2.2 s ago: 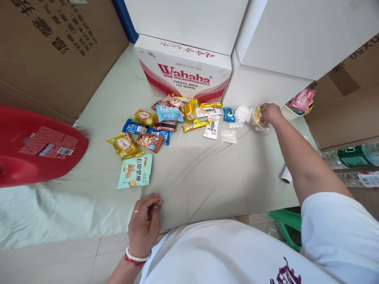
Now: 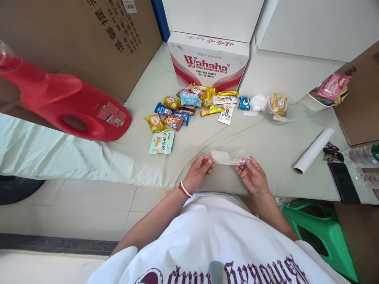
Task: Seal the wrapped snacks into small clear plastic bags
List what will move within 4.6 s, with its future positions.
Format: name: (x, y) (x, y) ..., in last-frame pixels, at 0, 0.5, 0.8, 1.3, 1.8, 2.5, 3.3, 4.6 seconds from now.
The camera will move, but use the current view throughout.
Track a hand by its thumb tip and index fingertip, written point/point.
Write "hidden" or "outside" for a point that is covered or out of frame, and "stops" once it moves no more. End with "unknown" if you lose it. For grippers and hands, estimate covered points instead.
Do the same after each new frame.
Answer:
clear plastic bag: (229, 158) (242, 152) (240, 153) (220, 155) (227, 151) (221, 144) (219, 151) (239, 143)
left hand: (214, 160)/(210, 165) (232, 168)/(229, 156) (221, 151)/(218, 155) (186, 163)/(190, 162) (228, 157)/(228, 157) (218, 140)/(216, 145) (208, 134)/(210, 142) (227, 168)/(223, 167)
right hand: (247, 160)/(247, 162) (251, 151)/(249, 154) (257, 148)/(258, 152) (249, 146)/(249, 152) (250, 138)/(253, 147) (236, 143)/(235, 144) (225, 148)/(228, 151) (226, 153)/(228, 154)

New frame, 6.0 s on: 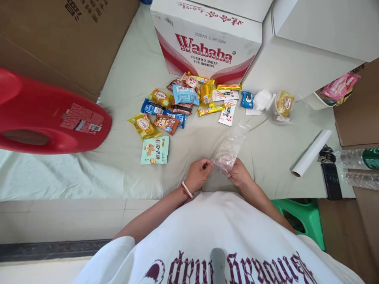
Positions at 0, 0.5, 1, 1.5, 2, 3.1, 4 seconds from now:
clear plastic bag: (230, 150) (225, 153) (228, 155) (229, 153) (222, 148) (221, 144) (220, 157)
left hand: (214, 164)/(212, 170) (199, 164)/(199, 169) (222, 147)/(220, 155) (217, 144)/(218, 151) (215, 144)/(218, 150) (219, 164)/(213, 163) (213, 154)/(209, 153)
right hand: (218, 164)/(222, 166) (238, 165)/(241, 167) (244, 173)/(246, 177) (240, 177)/(243, 174) (219, 173)/(216, 171) (226, 170)/(225, 171) (234, 149)/(233, 154)

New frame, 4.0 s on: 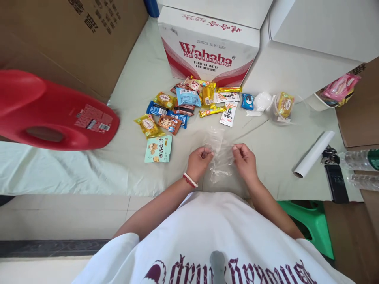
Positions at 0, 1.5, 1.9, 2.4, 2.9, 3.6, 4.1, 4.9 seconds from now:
clear plastic bag: (221, 156) (221, 159) (216, 155) (223, 154) (222, 156) (222, 156) (222, 156) (230, 147)
yellow wrapped snack cake: (208, 95) (208, 95) (208, 95) (208, 95) (206, 112) (232, 150) (226, 151) (226, 151)
left hand: (214, 152)/(210, 152) (204, 145)/(198, 147) (189, 128)/(186, 132) (208, 154)/(209, 142) (211, 156)/(209, 142) (204, 156)/(200, 140) (195, 181)/(203, 163) (220, 170)/(229, 170)
right hand: (234, 148)/(233, 153) (244, 141)/(244, 146) (250, 142)/(248, 147) (231, 101)/(232, 105) (219, 114)/(215, 111) (242, 148)/(234, 145) (236, 184)/(232, 176) (244, 147)/(246, 152)

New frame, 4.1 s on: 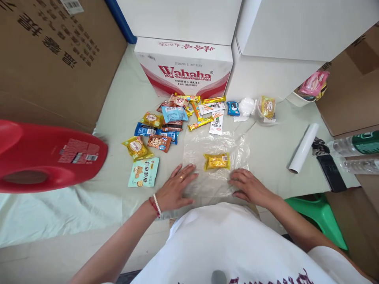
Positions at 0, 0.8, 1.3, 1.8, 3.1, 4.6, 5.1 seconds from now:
clear plastic bag: (216, 164) (223, 155) (227, 158) (227, 157) (217, 151) (222, 162) (223, 160)
yellow wrapped snack cake: (217, 162) (217, 162) (226, 162) (220, 163) (213, 160) stops
left hand: (194, 196)/(199, 176) (215, 182)/(224, 181) (222, 154)/(215, 155) (212, 155)/(208, 154) (211, 170)/(220, 160) (197, 161)/(197, 154) (203, 161)/(200, 158)
right hand: (235, 192)/(229, 185) (237, 153)/(240, 158) (241, 155)/(240, 150) (227, 167)/(218, 161) (220, 158)/(217, 152) (216, 171)/(207, 170) (222, 175)/(211, 169)

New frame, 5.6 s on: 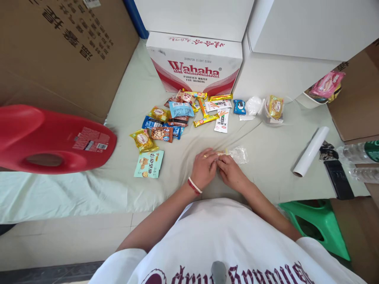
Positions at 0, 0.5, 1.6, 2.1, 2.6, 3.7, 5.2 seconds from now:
clear plastic bag: (231, 156) (231, 156) (208, 156) (213, 154) (211, 152) hidden (288, 111)
yellow wrapped snack cake: (218, 156) (223, 157) (208, 156) (213, 154) (211, 152) hidden (288, 111)
clear plastic bag: (246, 118) (246, 118) (246, 118) (246, 118) (246, 118) (246, 118) (231, 164)
left hand: (213, 162)/(220, 157) (218, 167)/(225, 154) (205, 158)/(208, 156) (213, 163)/(219, 157) (203, 160)/(205, 157) (173, 183)/(173, 179) (223, 172)/(224, 172)
right hand: (220, 169)/(210, 165) (239, 152)/(239, 152) (214, 158)/(209, 159) (223, 152)/(219, 149) (205, 163)/(207, 153) unknown

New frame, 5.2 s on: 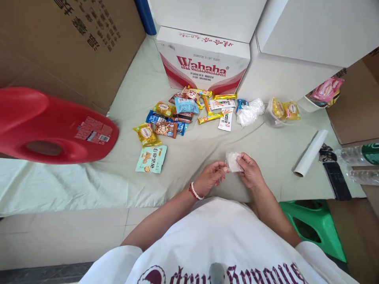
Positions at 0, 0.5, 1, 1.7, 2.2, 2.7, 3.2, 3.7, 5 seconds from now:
clear plastic bag: (234, 162) (222, 166) (223, 161) (225, 159) (224, 155) (224, 157) (224, 157) (224, 158) (230, 164)
left hand: (228, 167)/(227, 168) (219, 174)/(214, 175) (216, 174)/(211, 174) (208, 162)/(207, 166) (216, 166)/(214, 169) (215, 166)/(213, 170) (218, 169)/(216, 170) (220, 170)/(218, 172) (220, 165)/(220, 164)
right hand: (236, 156)/(236, 160) (230, 168)/(229, 170) (242, 162)/(242, 161) (216, 172)/(214, 174) (221, 168)/(218, 167) (218, 174)/(216, 169) (222, 172)/(218, 172) (221, 175)/(219, 174) (245, 179)/(241, 180)

